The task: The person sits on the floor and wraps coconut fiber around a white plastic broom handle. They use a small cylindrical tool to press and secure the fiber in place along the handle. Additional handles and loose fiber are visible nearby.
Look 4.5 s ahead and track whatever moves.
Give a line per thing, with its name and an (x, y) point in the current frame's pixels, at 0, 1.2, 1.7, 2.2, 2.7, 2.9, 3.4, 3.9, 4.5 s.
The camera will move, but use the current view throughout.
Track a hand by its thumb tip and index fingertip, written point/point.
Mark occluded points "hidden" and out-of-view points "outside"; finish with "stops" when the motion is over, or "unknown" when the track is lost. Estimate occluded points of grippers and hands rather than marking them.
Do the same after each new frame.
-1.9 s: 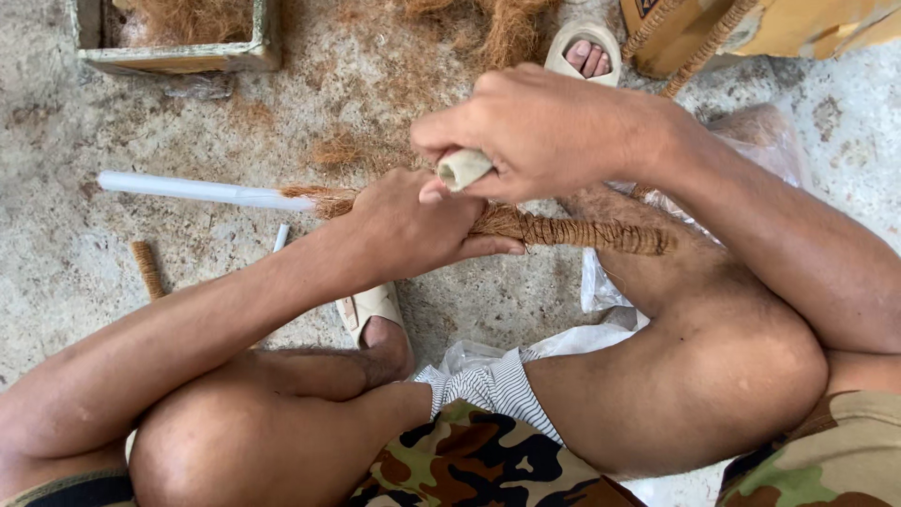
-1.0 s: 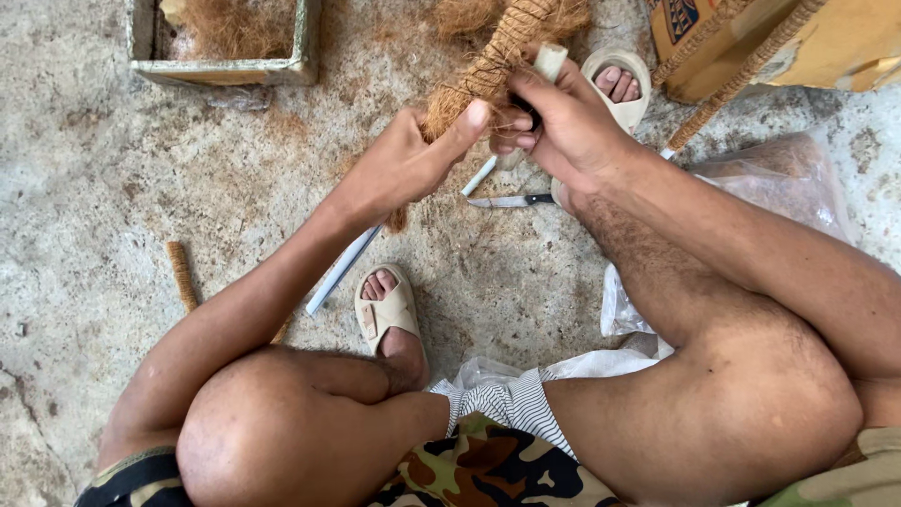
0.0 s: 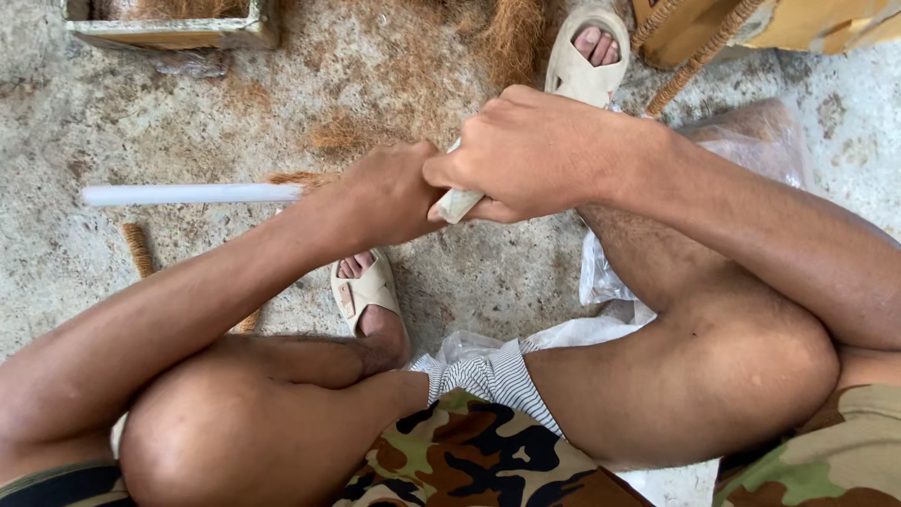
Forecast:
white plastic handle wrapped in coconut fiber: (380, 192) (470, 144) (426, 80) (381, 87) (416, 192) (462, 209) (421, 63) (402, 126) (448, 214)
small cream tube spool with black thread: (465, 197) (480, 50) (522, 16) (454, 101) (466, 132) (474, 106) outside (435, 167) (472, 106)
left hand: (458, 212)/(437, 205) (494, 176)/(444, 206) (474, 79)/(488, 107) (420, 81)/(409, 97) (487, 238)/(431, 212) (502, 257)/(439, 232) (453, 77)/(477, 82) (442, 147)/(446, 145) (484, 248)/(451, 221)
right hand: (464, 202)/(468, 174) (434, 58)/(458, 110) (493, 16)/(492, 32) (439, 98)/(456, 100) (446, 155)/(474, 149) (435, 157)/(477, 150) outside/(493, 23) (437, 149)/(453, 139) (433, 154)/(474, 149)

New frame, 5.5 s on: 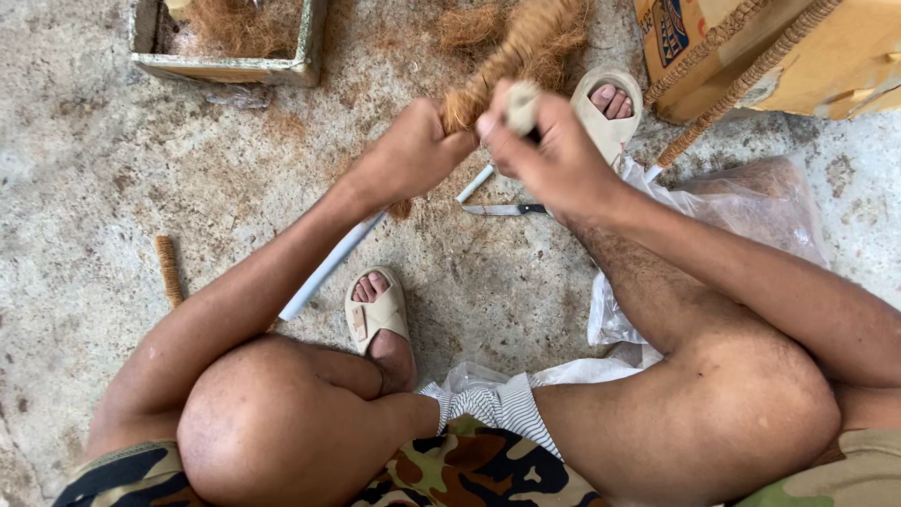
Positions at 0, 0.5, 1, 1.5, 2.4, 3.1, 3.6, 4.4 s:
white plastic handle wrapped in coconut fiber: (439, 130) (439, 229) (499, 255) (495, 157) (424, 114) (429, 221) (489, 201) (465, 124)
small cream tube spool with black thread: (524, 113) (492, 251) (502, 183) (526, 60) (519, 128) (481, 201) (508, 115) (536, 69)
left hand: (465, 143)/(462, 160) (494, 258)/(479, 247) (511, 291)/(475, 273) (527, 178)/(528, 193) (450, 120)/(440, 151) (476, 251)/(446, 247) (494, 214)/(477, 217) (512, 140)/(521, 138)
right hand: (482, 122)/(495, 142) (496, 252)/(497, 236) (454, 221)/(504, 216) (492, 66)/(495, 101) (483, 137)/(505, 151) (470, 213)/(476, 201) (465, 141)/(486, 155) (504, 87)/(496, 105)

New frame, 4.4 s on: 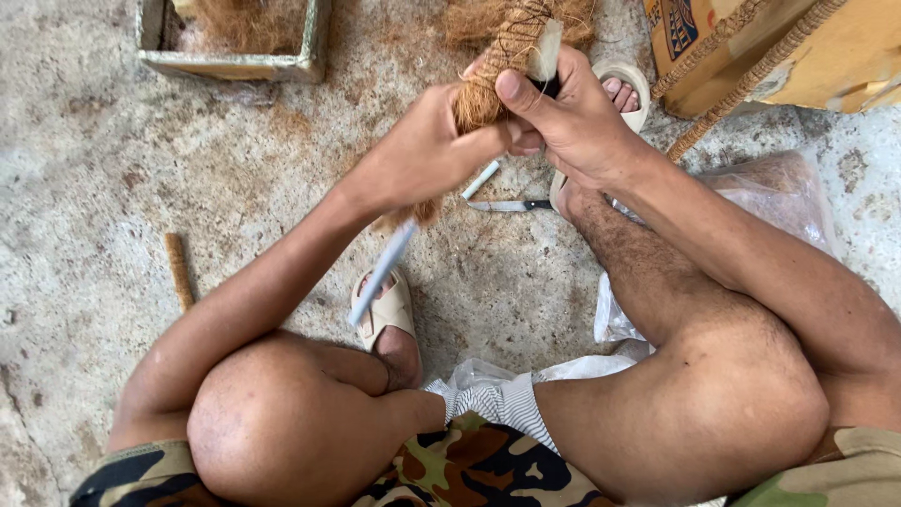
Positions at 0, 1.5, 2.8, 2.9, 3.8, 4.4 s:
white plastic handle wrapped in coconut fiber: (472, 120) (443, 114) (432, 274) (422, 277) (490, 260) (456, 247)
small cream tube spool with black thread: (543, 63) (525, 75) (487, 256) (485, 261) (500, 199) (511, 236)
left hand: (519, 135)/(528, 133) (479, 104)/(485, 134) (486, 264)/(460, 280) (490, 279)/(463, 280) (489, 280)/(481, 283) (474, 249)/(469, 263)
right hand: (511, 81)/(502, 100) (477, 34)/(441, 41) (479, 247)/(479, 242) (482, 273)/(475, 265) (486, 213)/(485, 228) (485, 242)/(492, 250)

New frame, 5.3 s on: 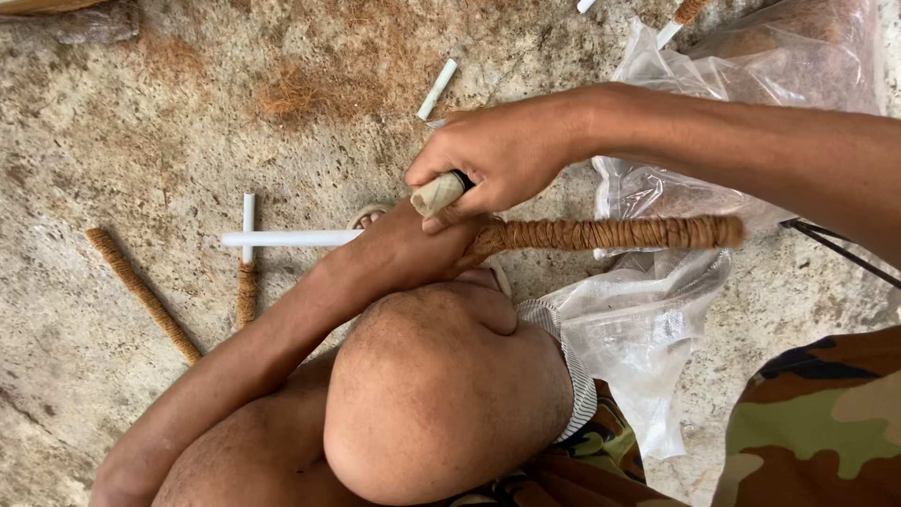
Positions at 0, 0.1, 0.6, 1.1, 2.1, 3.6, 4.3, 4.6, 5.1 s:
white plastic handle wrapped in coconut fiber: (472, 237) (491, 243) (471, 198) (440, 164) (459, 198) (480, 208) (479, 208) (454, 192) (432, 141)
small cream tube spool with black thread: (443, 192) (445, 180) (475, 163) (500, 148) (445, 112) (455, 207) (382, 144) (445, 115) (478, 105)
left hand: (480, 268)/(464, 248) (467, 263)/(463, 248) (489, 219)/(482, 230) (460, 173)/(467, 186) (482, 197)/(461, 204) (485, 227)/(474, 223) (491, 269)/(471, 257) (471, 236)/(466, 228) (464, 181)/(470, 163)
right hand: (432, 236)/(464, 221) (437, 227)/(469, 215) (478, 139)/(467, 172) (483, 146)/(473, 160) (433, 156)/(446, 137) (477, 225)/(496, 215) (377, 195)/(422, 180) (427, 140)/(436, 154) (482, 71)/(432, 86)

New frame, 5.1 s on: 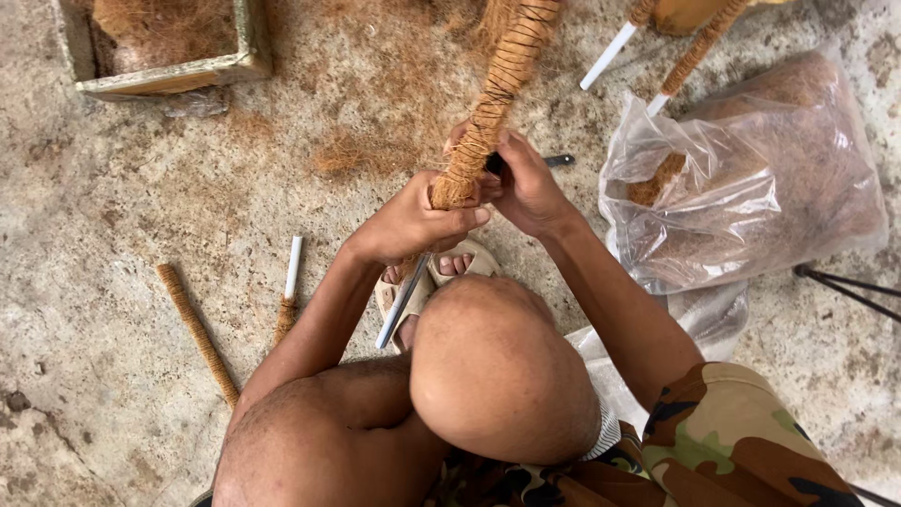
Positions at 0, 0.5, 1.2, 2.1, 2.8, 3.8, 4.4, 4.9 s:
white plastic handle wrapped in coconut fiber: (456, 186) (436, 176) (465, 152) (461, 131) (452, 127) (439, 125) (448, 129) (445, 131)
small cream tube spool with black thread: (496, 158) (473, 146) (506, 101) (511, 80) (501, 79) (493, 78) stops
left hand: (483, 219)/(489, 206) (408, 144)/(461, 225) (404, 195)/(415, 193) (437, 195)/(415, 172) (431, 192)/(419, 183) (436, 193)/(405, 196) (440, 223)/(414, 212) (425, 193)/(425, 176)
right hand: (499, 131)/(457, 144) (460, 159)/(444, 160) (486, 104)/(473, 114) (488, 83)/(476, 100) (481, 83)/(477, 104) (469, 87)/(466, 108) (475, 78)/(468, 94) (466, 87)/(463, 101)

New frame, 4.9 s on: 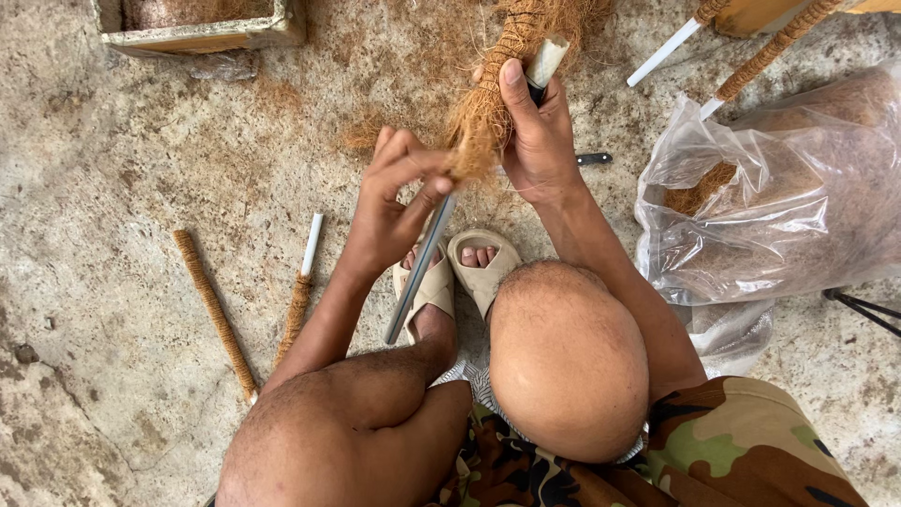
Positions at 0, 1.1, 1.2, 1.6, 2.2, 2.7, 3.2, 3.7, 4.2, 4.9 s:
white plastic handle wrapped in coconut fiber: (486, 120) (477, 120) (476, 119) (464, 133) (454, 136) (457, 150) (458, 150) (454, 143) (449, 135) (441, 158)
small cream tube spool with black thread: (543, 70) (534, 76) (530, 79) (516, 86) (508, 88) (502, 120) (503, 115) (498, 111) (491, 106) (479, 123)
left hand: (458, 182)/(460, 164) (478, 148)/(458, 128) (482, 153)/(423, 94) (493, 179)/(442, 87) (464, 161)/(465, 158) (440, 156)/(456, 183) (452, 160)/(451, 195) (468, 158)/(465, 165) (459, 146)/(436, 146) (390, 87)/(427, 138)
right hand: (514, 74)/(508, 89) (502, 75)/(494, 92) (502, 74)/(494, 91) (485, 95)/(467, 103) (481, 78)/(473, 98) (472, 103)/(463, 123) (473, 103)/(470, 127) (467, 90)/(458, 117) (458, 77)/(460, 117) (440, 108)/(450, 142)

